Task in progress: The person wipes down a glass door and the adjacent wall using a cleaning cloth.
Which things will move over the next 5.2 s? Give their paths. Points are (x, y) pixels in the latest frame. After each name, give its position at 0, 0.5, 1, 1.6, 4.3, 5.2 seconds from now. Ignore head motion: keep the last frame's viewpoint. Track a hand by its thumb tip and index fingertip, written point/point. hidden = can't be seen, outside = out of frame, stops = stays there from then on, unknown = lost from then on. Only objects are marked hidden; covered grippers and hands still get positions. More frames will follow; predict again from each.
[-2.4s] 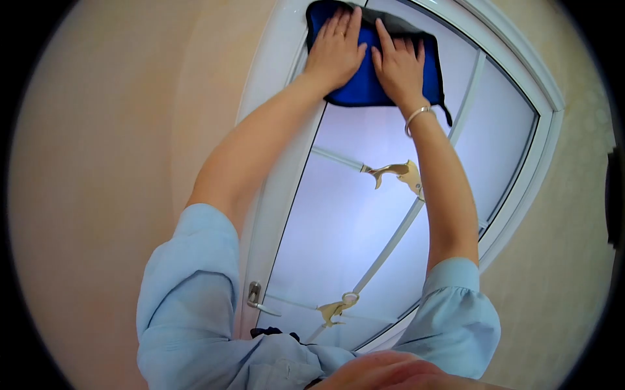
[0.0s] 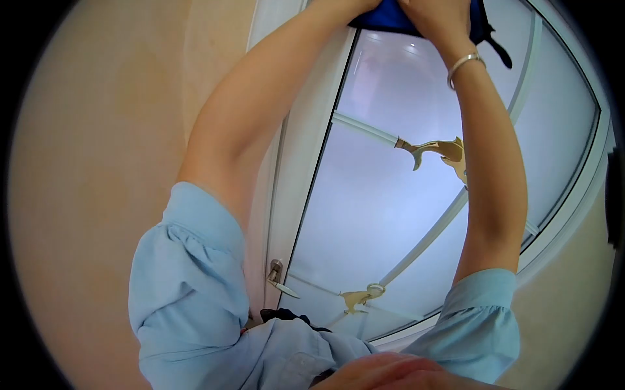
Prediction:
blue and gray cleaning cloth: (405, 12) (353, 133) (342, 174) (408, 98) (521, 237) (433, 236)
left hand: outside (348, 141)/(349, 109) (339, 148)/(342, 123) (413, 83)/(421, 41) (537, 230)/(553, 215) unknown
right hand: outside (358, 154)/(352, 122) (371, 162)/(383, 125) (417, 91)/(422, 51) (533, 224)/(553, 217) unknown

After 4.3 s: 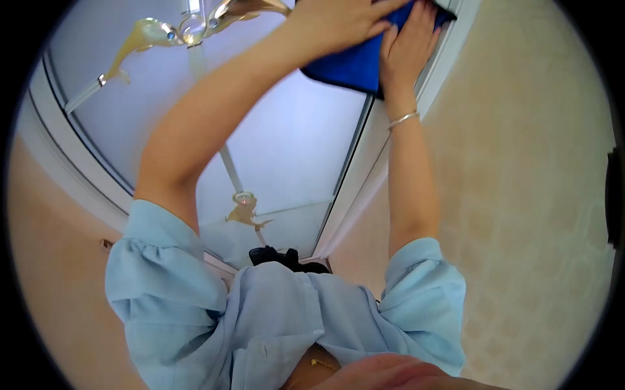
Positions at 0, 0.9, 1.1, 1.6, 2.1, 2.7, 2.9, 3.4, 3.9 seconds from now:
blue and gray cleaning cloth: (369, 44) (211, 120) (187, 138) (118, 117) (83, 130) (156, 203) (144, 197) (131, 170) (169, 215)

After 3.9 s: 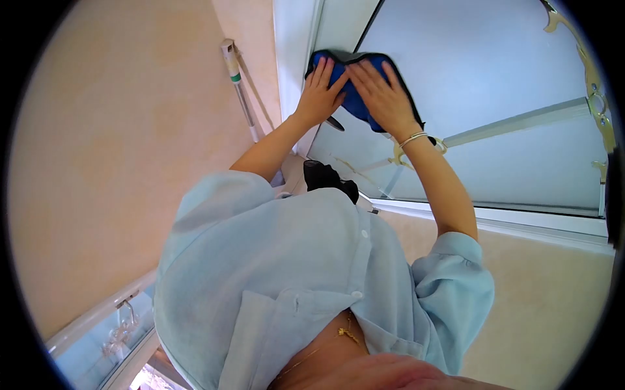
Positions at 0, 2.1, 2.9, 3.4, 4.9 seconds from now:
blue and gray cleaning cloth: (359, 90) (553, 148) (583, 174) (571, 205) (475, 159)
left hand: (344, 95)/(349, 72) (559, 135)/(585, 131) unknown
right hand: (366, 93)/(352, 69) (563, 145)/(587, 136) unknown

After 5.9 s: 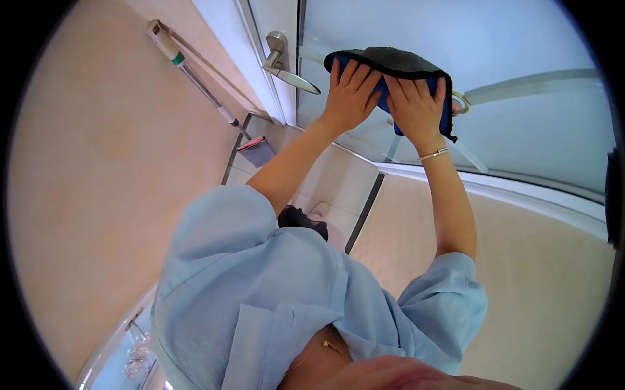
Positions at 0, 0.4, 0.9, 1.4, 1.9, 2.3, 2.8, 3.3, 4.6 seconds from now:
blue and gray cleaning cloth: (389, 88) (358, 76) (326, 94) (309, 106) (334, 113) (330, 113) (336, 123) stops
left hand: (379, 94)/(379, 70) (352, 74)/(339, 50) (324, 89)/(309, 74) (310, 113)/(300, 100) (328, 117)/(329, 107) (327, 115)/(325, 105) (328, 124)/(330, 114) (328, 123)/(329, 114) (326, 102)/(327, 105)
right hand: (391, 91)/(383, 71) (352, 76)/(343, 56) (318, 98)/(309, 86) (302, 114)/(290, 105) (335, 113)/(329, 105) (330, 114)/(324, 104) (338, 121)/(332, 111) (337, 119)/(332, 110) (339, 122)/(335, 118)

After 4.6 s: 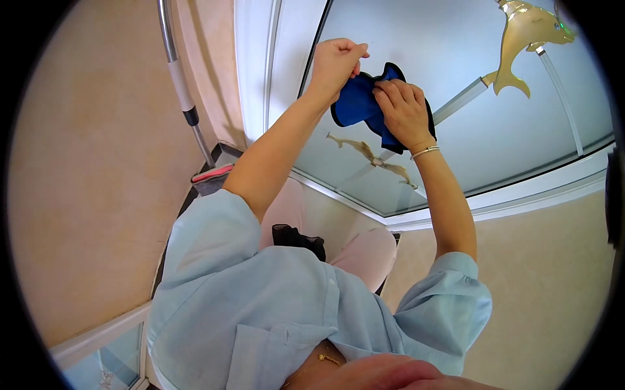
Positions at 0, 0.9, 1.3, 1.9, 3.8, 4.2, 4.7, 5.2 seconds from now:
blue and gray cleaning cloth: (379, 105) (381, 105) (404, 46) (358, 114) (536, 184) (469, 196) (458, 200) (477, 190)
left hand: (369, 46)/(368, 57) (368, 44)/(369, 55) (403, 35)/(400, 14) (348, 121)/(349, 97) (552, 185)/(571, 184) (464, 205)/(483, 207) (457, 202)/(476, 203) (483, 185)/(503, 184)
right hand: (382, 101)/(376, 90) (383, 102)/(377, 89) (419, 37)/(413, 5) (364, 120)/(357, 100) (555, 176)/(572, 179) (466, 195)/(485, 200) (456, 203)/(480, 206) (479, 179)/(499, 183)

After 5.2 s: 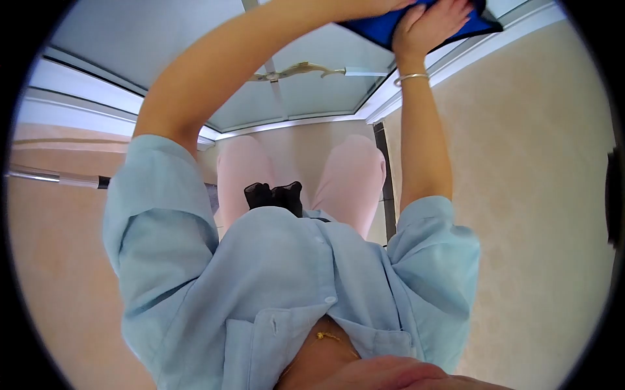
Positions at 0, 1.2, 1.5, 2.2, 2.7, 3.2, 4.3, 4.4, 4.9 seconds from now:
blue and gray cleaning cloth: (410, 19) (240, 12) (258, 55) (262, 32) (269, 34) (254, 25) (166, 52) (155, 52) (172, 60)
left hand: (407, 6)/outside outside (249, 68)/(249, 48) (253, 51)/(260, 20) (269, 55)/(271, 24) (249, 44)/(249, 8) (172, 64)/(146, 43) (165, 61)/(136, 42) (180, 79)/(157, 56)
right hand: (407, 6)/outside outside (276, 62)/(261, 45) (282, 49)/(269, 17) (280, 53)/(274, 20) (268, 41)/(254, 8) (182, 55)/(149, 41) (169, 57)/(137, 42) (194, 63)/(164, 52)

